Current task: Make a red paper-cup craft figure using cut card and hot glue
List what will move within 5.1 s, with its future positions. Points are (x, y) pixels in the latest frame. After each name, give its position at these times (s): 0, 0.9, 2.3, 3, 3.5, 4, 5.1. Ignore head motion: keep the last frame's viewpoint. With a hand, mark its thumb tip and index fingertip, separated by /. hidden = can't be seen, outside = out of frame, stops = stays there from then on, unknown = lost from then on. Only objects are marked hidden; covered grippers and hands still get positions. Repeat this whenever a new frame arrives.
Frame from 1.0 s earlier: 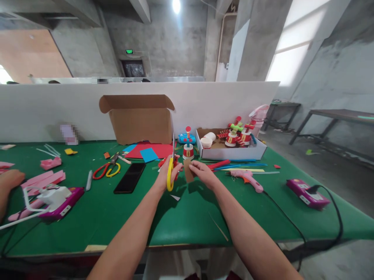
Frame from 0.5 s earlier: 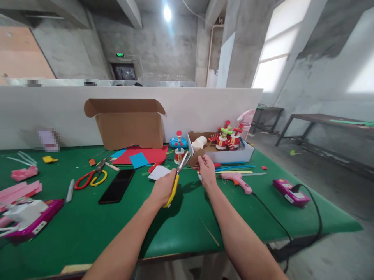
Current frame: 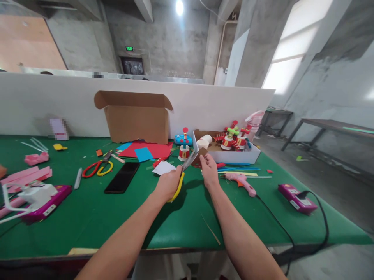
yellow-handled scissors: (182, 173) (182, 173) (183, 173) (183, 173) (182, 172) (164, 168) (171, 172)
small brown cardboard piece: (198, 159) (198, 158) (199, 158) (198, 159) (197, 159) (186, 170) (190, 165)
left hand: (177, 176)/(180, 171) (176, 176)/(179, 172) (177, 177)/(180, 173) (177, 177)/(180, 172) (179, 174)/(181, 169) (179, 163)/(176, 158) (185, 173)/(183, 164)
right hand: (199, 155)/(201, 158) (199, 155)/(199, 158) (200, 154)/(200, 159) (199, 155)/(200, 161) (199, 155)/(199, 159) (184, 167)/(184, 169) (200, 153)/(196, 163)

